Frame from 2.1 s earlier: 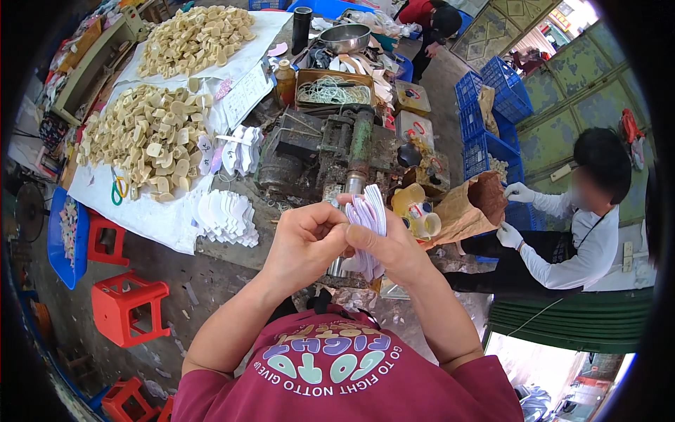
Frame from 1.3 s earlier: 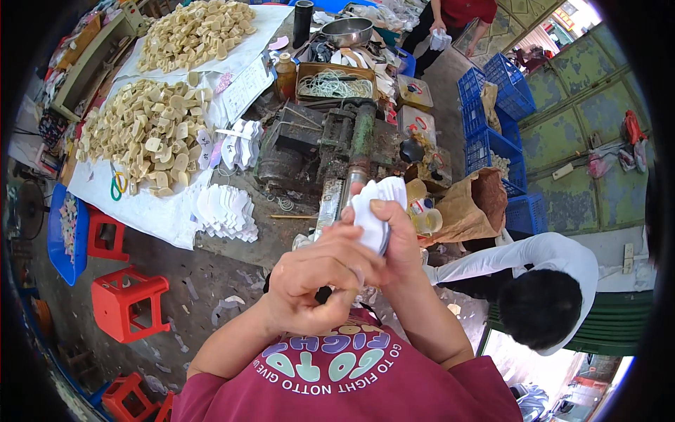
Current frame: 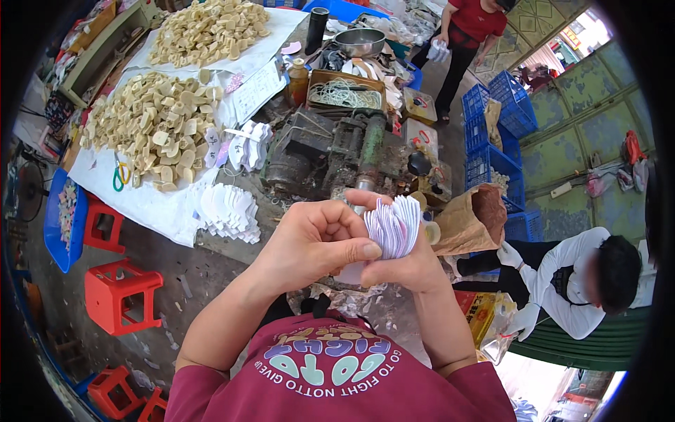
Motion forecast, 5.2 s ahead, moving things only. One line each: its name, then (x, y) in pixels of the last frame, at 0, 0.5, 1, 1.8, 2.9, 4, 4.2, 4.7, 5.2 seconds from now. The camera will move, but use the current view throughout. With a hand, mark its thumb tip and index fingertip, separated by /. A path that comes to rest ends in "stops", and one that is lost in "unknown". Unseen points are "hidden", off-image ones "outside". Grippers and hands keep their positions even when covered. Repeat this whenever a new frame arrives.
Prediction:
stack of white fabric cutouts: (392, 227) (441, 218) (414, 245) (416, 213) (402, 241) (438, 210) (421, 253) (421, 218) (412, 213)
curved pink fabric piece: hidden (349, 220) (381, 247) hidden hidden hidden hidden hidden hidden
curved pink fabric piece: hidden hidden hidden hidden hidden (350, 230) (373, 239) (330, 231) (226, 215)
left hand: (375, 245)/(361, 247) (337, 206)/(340, 206) (317, 238)/(317, 219) (231, 219)/(231, 211) (332, 239)/(332, 225) (335, 227)/(340, 225) (362, 241)/(362, 233) (310, 226)/(309, 222) (212, 222)/(213, 216)
right hand: (363, 280)/(355, 192) (413, 241)/(407, 200) (411, 274)/(393, 249) (409, 233)/(396, 189) (402, 267)/(385, 241) (409, 238)/(403, 199) (415, 275)/(393, 235) (412, 236)/(398, 213) (406, 224)/(389, 195)

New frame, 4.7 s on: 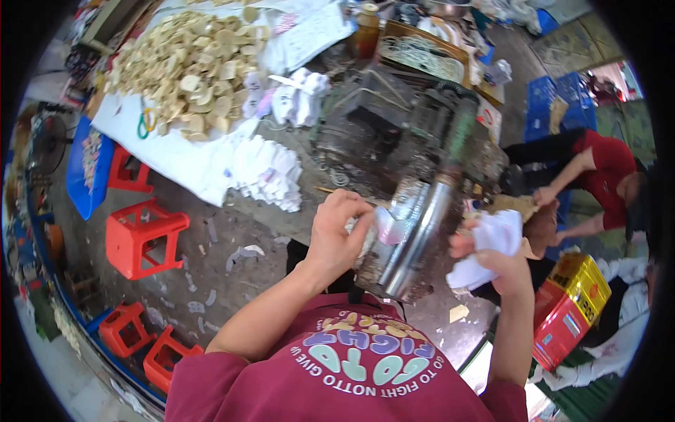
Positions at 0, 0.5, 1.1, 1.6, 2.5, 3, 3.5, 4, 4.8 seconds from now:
stack of white fabric cutouts: (494, 241) (490, 241) (511, 248) (463, 256) (465, 243) (469, 265) (492, 264) (497, 249) (468, 258)
curved pink fabric piece: (388, 226) (263, 175) hidden hidden hidden hidden hidden hidden hidden
curved pink fabric piece: hidden hidden hidden hidden hidden (443, 252) (455, 253) (342, 199) hidden
left hand: (365, 215)/(364, 210) (246, 182)/(248, 174) (421, 254)/(426, 250) (387, 241)/(390, 226) (361, 230)/(359, 214) (435, 267)/(431, 264) (398, 255)/(404, 228) (308, 188)/(305, 185) (445, 277)/(437, 269)
right hand: (480, 262)/(468, 223) (485, 261)/(466, 203) (470, 277)/(475, 221) (453, 283)/(443, 244) (434, 283)/(438, 206) (439, 294)/(448, 226) (473, 291)/(462, 253) (490, 265)/(471, 227) (437, 312)/(433, 218)

